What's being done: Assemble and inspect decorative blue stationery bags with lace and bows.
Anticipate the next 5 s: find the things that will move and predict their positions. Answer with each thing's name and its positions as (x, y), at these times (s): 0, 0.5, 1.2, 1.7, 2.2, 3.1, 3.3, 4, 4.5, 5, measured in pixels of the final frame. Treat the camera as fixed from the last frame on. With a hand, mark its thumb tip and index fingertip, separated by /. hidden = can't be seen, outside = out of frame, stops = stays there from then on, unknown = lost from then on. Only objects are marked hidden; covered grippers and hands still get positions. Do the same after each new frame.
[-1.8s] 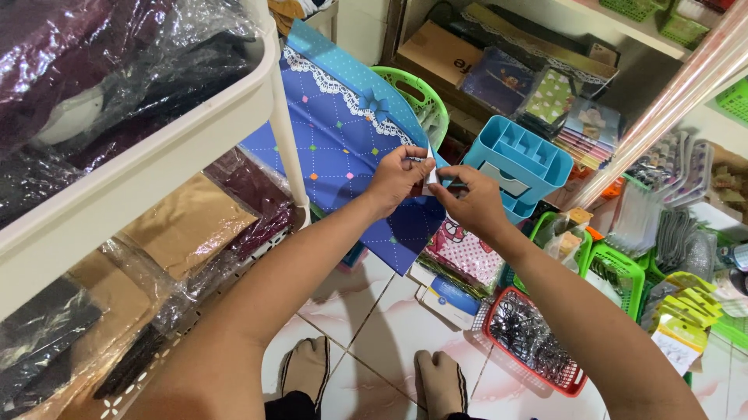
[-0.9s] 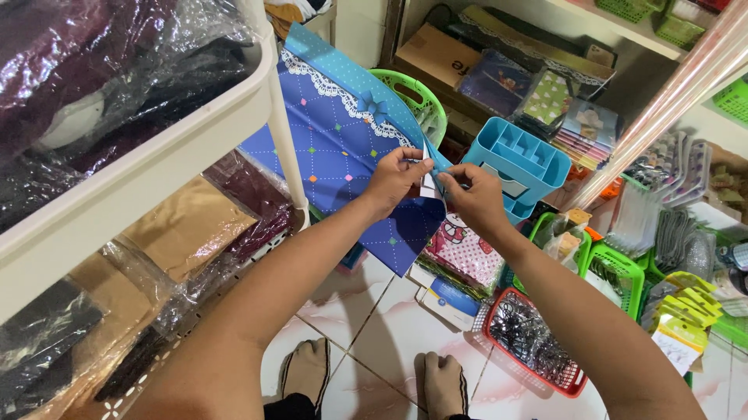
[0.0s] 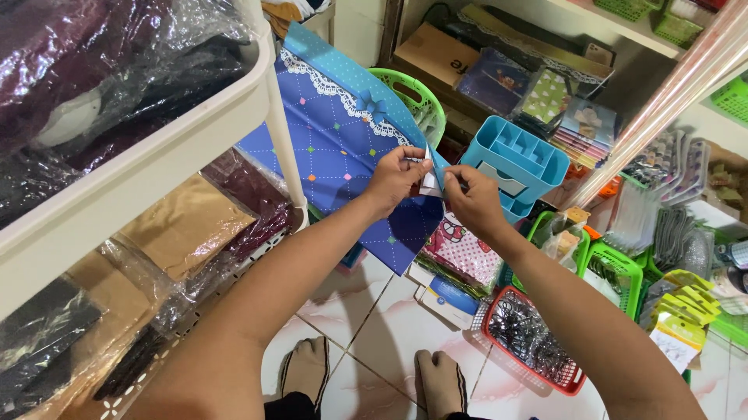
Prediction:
left hand: (428, 162)/(426, 156) (427, 162)/(424, 155) (427, 158)/(426, 155) (427, 159)/(424, 156) (426, 159)/(424, 155) (428, 158)/(425, 155) (427, 157)/(424, 154) (421, 147)/(424, 150) (446, 239)/(434, 192) (440, 234)/(437, 190)
right hand: (445, 176)/(443, 176) (455, 178)/(453, 171) (445, 178)/(441, 174) (433, 187)/(437, 175) (442, 177)/(444, 181) (432, 188)/(437, 175) (444, 175)/(445, 175) (432, 186)/(450, 158) (473, 159)/(487, 151) (465, 175)/(481, 158)

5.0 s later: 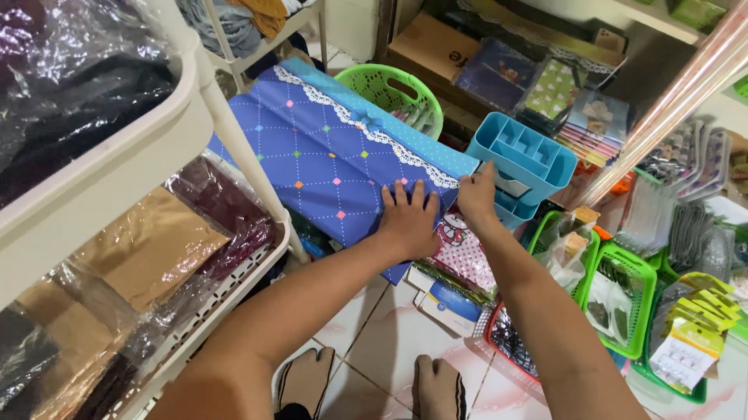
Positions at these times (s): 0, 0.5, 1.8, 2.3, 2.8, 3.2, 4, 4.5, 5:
blue gift bag with lace and bow print: (341, 161) (341, 163) (325, 163) (317, 162) (315, 154) stops
stack of flat packets with pink Hello Kitty bag on top: (462, 251) (462, 251) (462, 251) (462, 251) (462, 251) (462, 251) (455, 244) (451, 236) (446, 235)
left hand: (435, 238)/(432, 192) (432, 238)/(435, 194) (457, 150)/(453, 152) (447, 144)/(442, 132) (476, 226)/(476, 207) (445, 278)/(448, 266) (446, 258)/(432, 229) (426, 235)/(391, 221) (411, 228)/(385, 225)
right hand: (463, 174)/(479, 156) (471, 166)/(470, 164) (464, 150)/(459, 152) (446, 163)/(454, 156) (476, 220)/(485, 215) (507, 296)/(507, 285) (479, 285)/(487, 277) (454, 245)/(463, 265) (449, 252)/(455, 269)

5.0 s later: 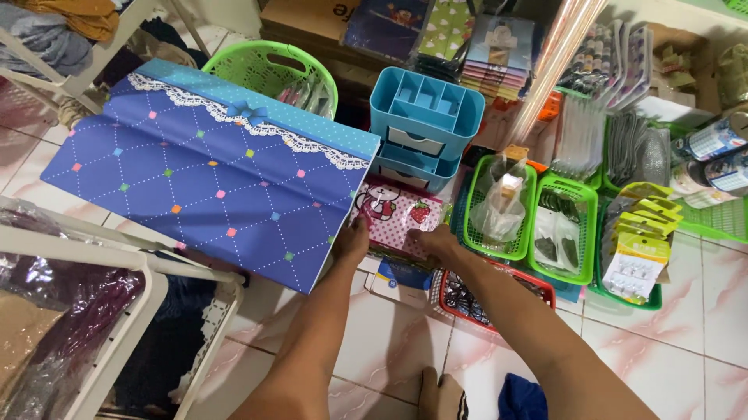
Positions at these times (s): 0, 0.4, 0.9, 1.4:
left hand: (364, 215)/(338, 218) (367, 244)/(340, 234) (364, 251)/(359, 242) (365, 240)/(354, 232)
right hand: (409, 231)/(420, 246) (412, 229)/(424, 242) (420, 220)/(432, 238) (438, 244)/(442, 251)

